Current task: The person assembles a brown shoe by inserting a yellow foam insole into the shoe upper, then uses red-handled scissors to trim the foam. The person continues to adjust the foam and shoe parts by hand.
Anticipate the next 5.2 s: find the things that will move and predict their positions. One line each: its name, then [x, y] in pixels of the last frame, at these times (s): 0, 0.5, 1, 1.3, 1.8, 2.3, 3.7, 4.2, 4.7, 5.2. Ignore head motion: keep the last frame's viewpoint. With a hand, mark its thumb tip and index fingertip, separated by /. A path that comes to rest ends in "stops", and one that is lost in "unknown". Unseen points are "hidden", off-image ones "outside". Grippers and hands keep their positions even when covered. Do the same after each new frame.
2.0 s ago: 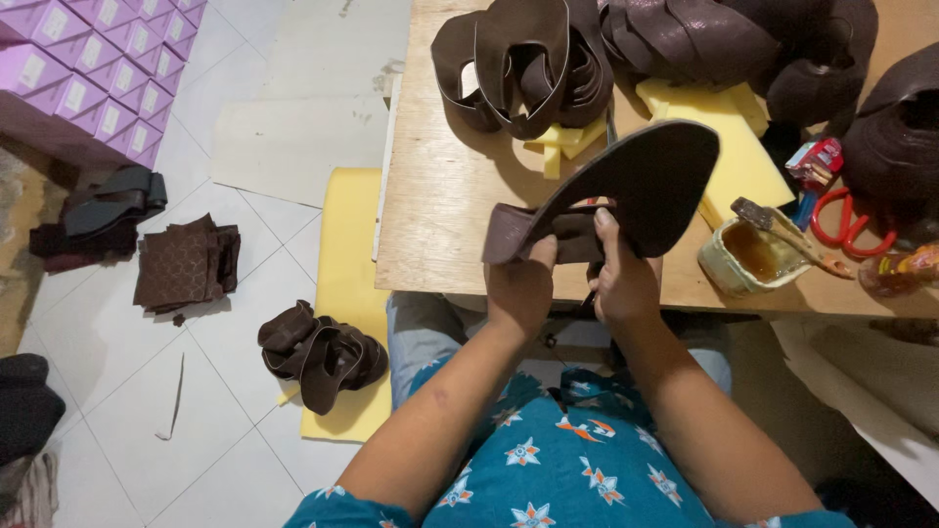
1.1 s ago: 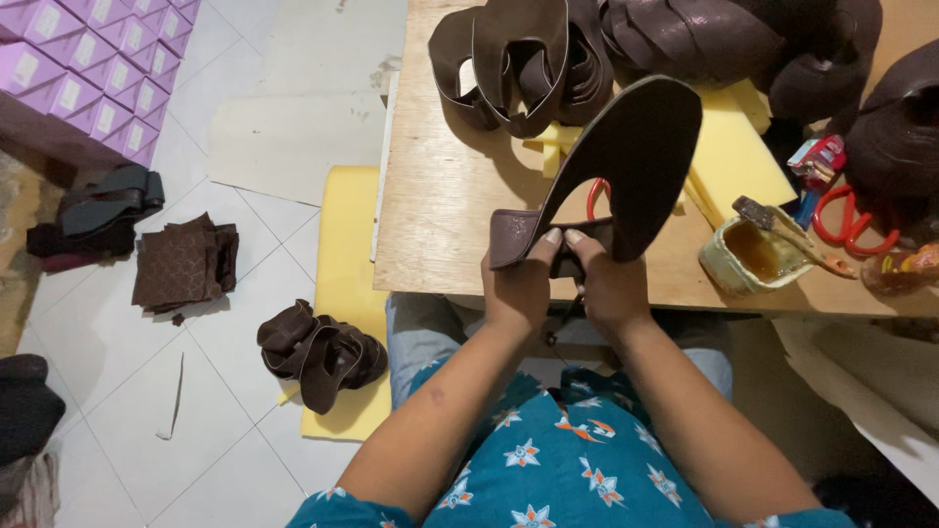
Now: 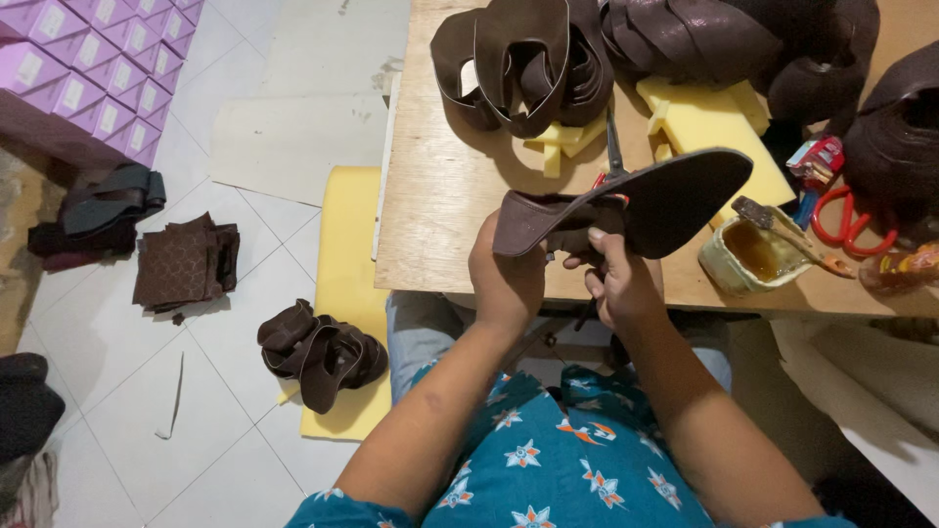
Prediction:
brown leather shoe upper: [624, 205] [566, 179] [611, 198] [591, 206] [566, 184] [574, 187] [466, 293] [479, 261] [503, 311] [500, 307]
thin black stick tool: [585, 314] [584, 307] [583, 301] [601, 295] hidden hidden hidden hidden [650, 222] [650, 222]
left hand: [538, 227]/[536, 216] [531, 223]/[528, 222] [537, 230]/[536, 221] [568, 264]/[553, 209] [508, 230]/[505, 220] [518, 241]/[516, 234] [522, 252]/[527, 237] [533, 259]/[535, 240] [520, 239]/[534, 252] [515, 242]/[541, 253]
right hand: [597, 234]/[584, 230] [588, 232]/[589, 238] [580, 231]/[580, 227] [594, 219]/[587, 227] [560, 262]/[564, 253] [545, 268]/[545, 261] [605, 216]/[607, 205] [650, 185]/[677, 144] [543, 264]/[550, 243] [540, 271]/[550, 252]

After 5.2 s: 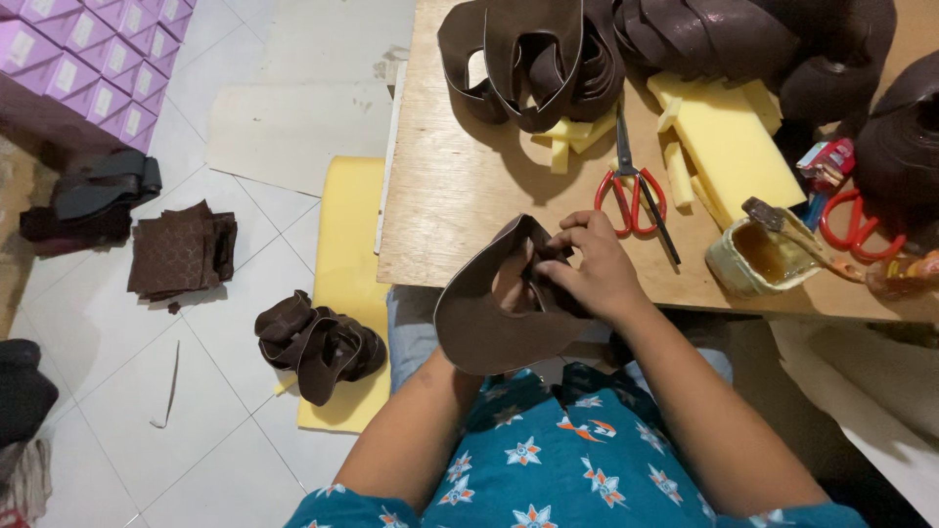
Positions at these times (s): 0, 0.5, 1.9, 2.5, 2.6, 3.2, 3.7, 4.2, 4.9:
brown leather shoe upper: [506, 305] [514, 309] [559, 321] [584, 269] [569, 268] [538, 319] stops
left hand: [523, 240]/[549, 251] [543, 257]/[558, 265] [552, 265]/[539, 248] [548, 253]/[551, 246] [550, 251]/[551, 233] [542, 260]/[548, 232] [551, 254]/[548, 238] [528, 250]/[529, 240] [533, 255]/[538, 244]
right hand: [547, 269]/[557, 249] [551, 264]/[564, 249] [560, 267]/[562, 260] [571, 250]/[573, 240] [572, 248]/[586, 239] [573, 258]/[574, 239] [574, 250]/[574, 223] [561, 245]/[563, 232] [549, 249]/[548, 240]

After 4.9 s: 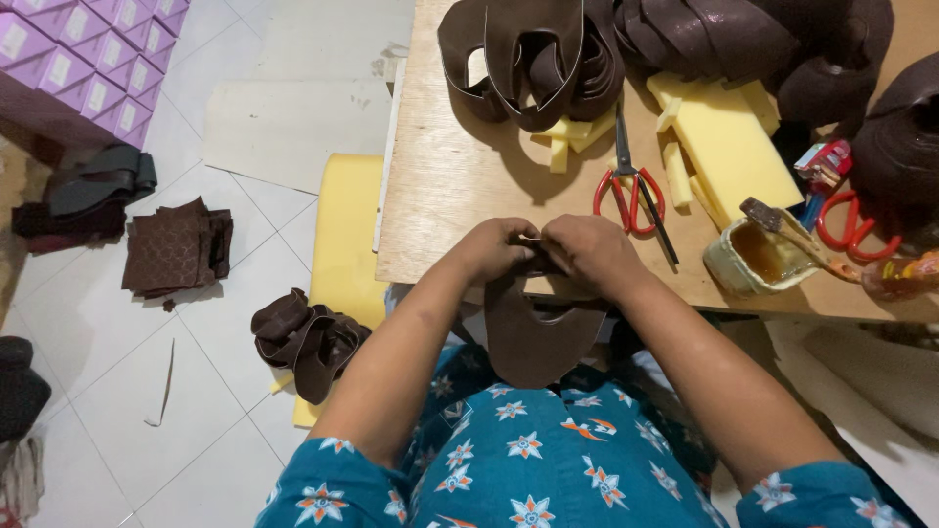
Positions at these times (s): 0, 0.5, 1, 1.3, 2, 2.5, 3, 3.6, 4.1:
brown leather shoe upper: [543, 320] [550, 315] [553, 319] [562, 317] [581, 304] [580, 304] [585, 321] [563, 297] [581, 247]
left hand: [532, 254]/[537, 243] [538, 244]/[525, 249] [552, 253]/[543, 247] [544, 253]/[540, 246] [545, 252]/[534, 245] [544, 259]/[534, 248] [554, 251]/[554, 250] [554, 236]/[555, 235] [565, 240]/[566, 241]
right hand: [548, 248]/[547, 239] [575, 253]/[583, 232] [564, 253]/[567, 239] [586, 256]/[585, 239] [585, 252]/[580, 234] [571, 246]/[575, 236] [578, 251]/[578, 237] stops

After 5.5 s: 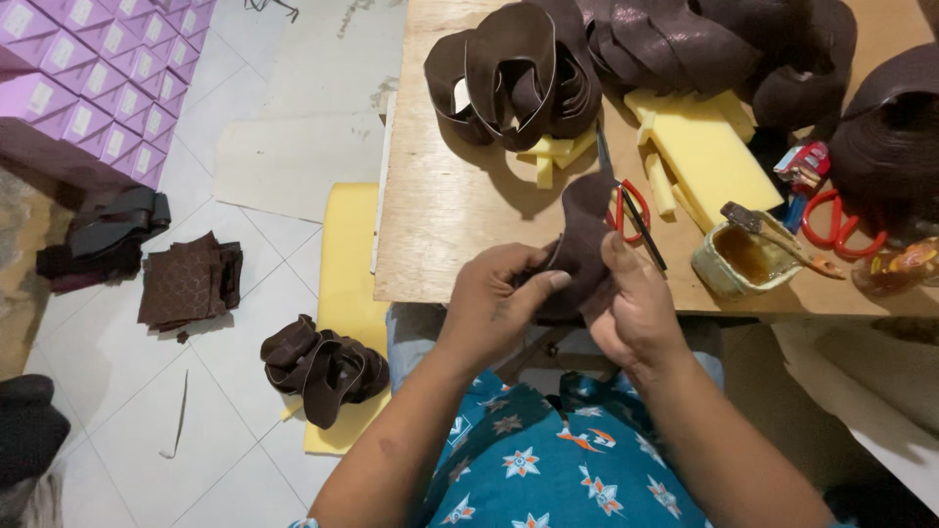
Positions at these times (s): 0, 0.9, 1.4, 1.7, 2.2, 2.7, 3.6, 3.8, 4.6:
brown leather shoe upper: [581, 246] [548, 271] [554, 267] [553, 261] [591, 252] [560, 253] [562, 217] [563, 196] [553, 241]
left hand: [558, 284]/[550, 272] [552, 263]/[563, 251] [540, 261]/[554, 261] [523, 246]/[545, 239] [542, 262]/[533, 308] [510, 224]/[530, 234] [545, 246]/[550, 233] [571, 280]/[568, 269] [524, 240]/[538, 247]
right hand: [614, 242]/[575, 231] [577, 241]/[562, 255] [628, 221]/[596, 236] [628, 210]/[596, 212] [662, 164]/[611, 180] [609, 273]/[600, 211] [612, 232]/[603, 216] [586, 268]/[584, 236] [569, 289]/[559, 256]

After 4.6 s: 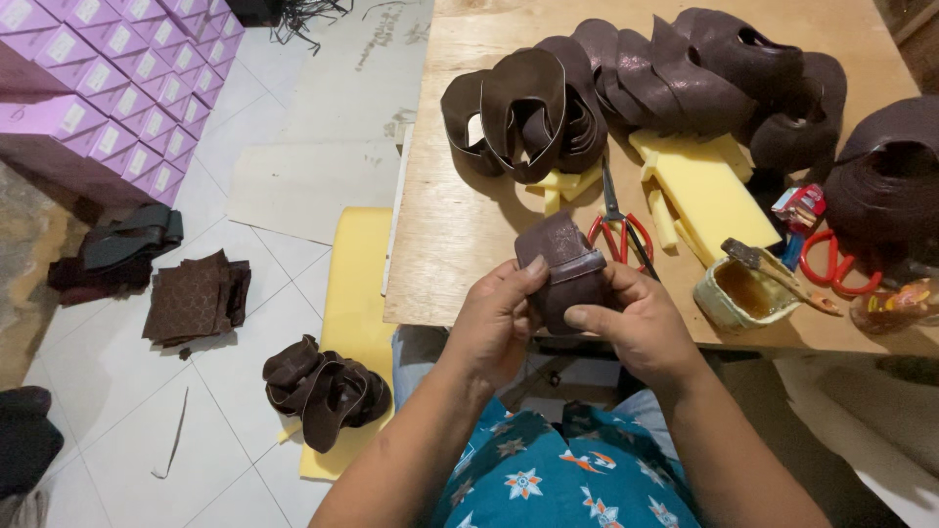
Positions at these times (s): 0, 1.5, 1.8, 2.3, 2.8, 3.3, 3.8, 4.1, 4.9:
brown leather shoe upper: [562, 270] [596, 226] [596, 293] [600, 241] [580, 251] [552, 240] [535, 293] [634, 185] [524, 207]
left hand: [534, 268]/[548, 274] [585, 316]/[570, 313] [569, 302]/[574, 290] [543, 248]/[509, 240] [538, 246]/[561, 236] [534, 272]/[551, 269] [529, 298]/[533, 278] [565, 317]/[547, 259] [508, 286]/[523, 303]
right hand: [576, 316]/[567, 284] [605, 284]/[597, 260] [649, 262]/[605, 255] [635, 253]/[625, 232] [637, 247]/[601, 232] [563, 342]/[556, 304] [568, 293]/[572, 287] [599, 258]/[596, 255] [558, 291]/[576, 257]

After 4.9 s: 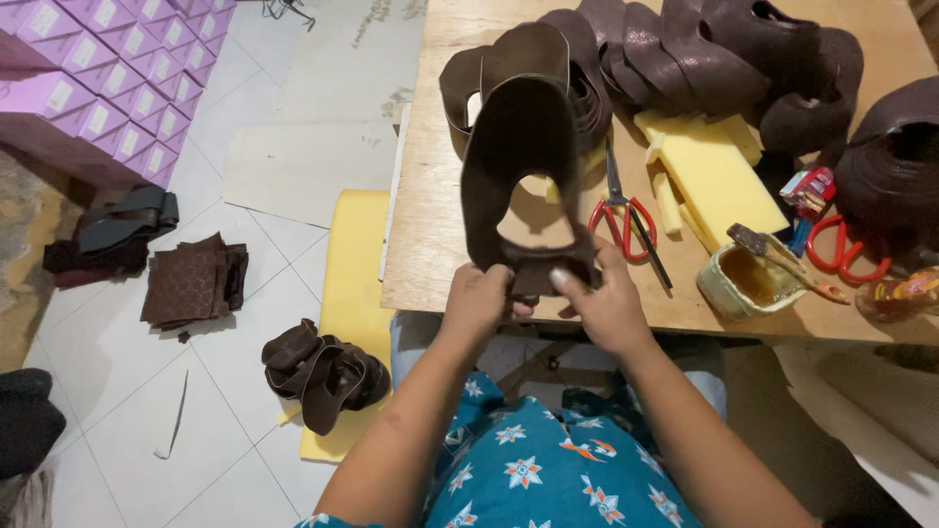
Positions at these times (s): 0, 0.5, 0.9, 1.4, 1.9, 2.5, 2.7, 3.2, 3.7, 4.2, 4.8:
brown leather shoe upper: [525, 191] [525, 262] [511, 274] [502, 270] [571, 335] [576, 332] [574, 328] [557, 253] [562, 317] [590, 325] [592, 338]
left hand: [508, 272]/[523, 289] [438, 234]/[443, 217] [446, 281]/[445, 244] [457, 240]/[462, 227] [551, 276]/[560, 259] [565, 279]/[577, 260] [565, 290]/[582, 267] [524, 264]/[521, 240] [559, 278]/[566, 255] [581, 285]/[589, 258] [594, 301]/[601, 303]
right hand: [559, 278]/[578, 243] [577, 323]/[572, 269] [558, 339]/[545, 307] [538, 337]/[538, 312] [627, 292]/[615, 297] [646, 308]/[629, 303] [638, 298]/[623, 294] [591, 295]/[604, 262] [611, 295]/[626, 265] [653, 295]/[642, 293] [654, 308]/[644, 301]

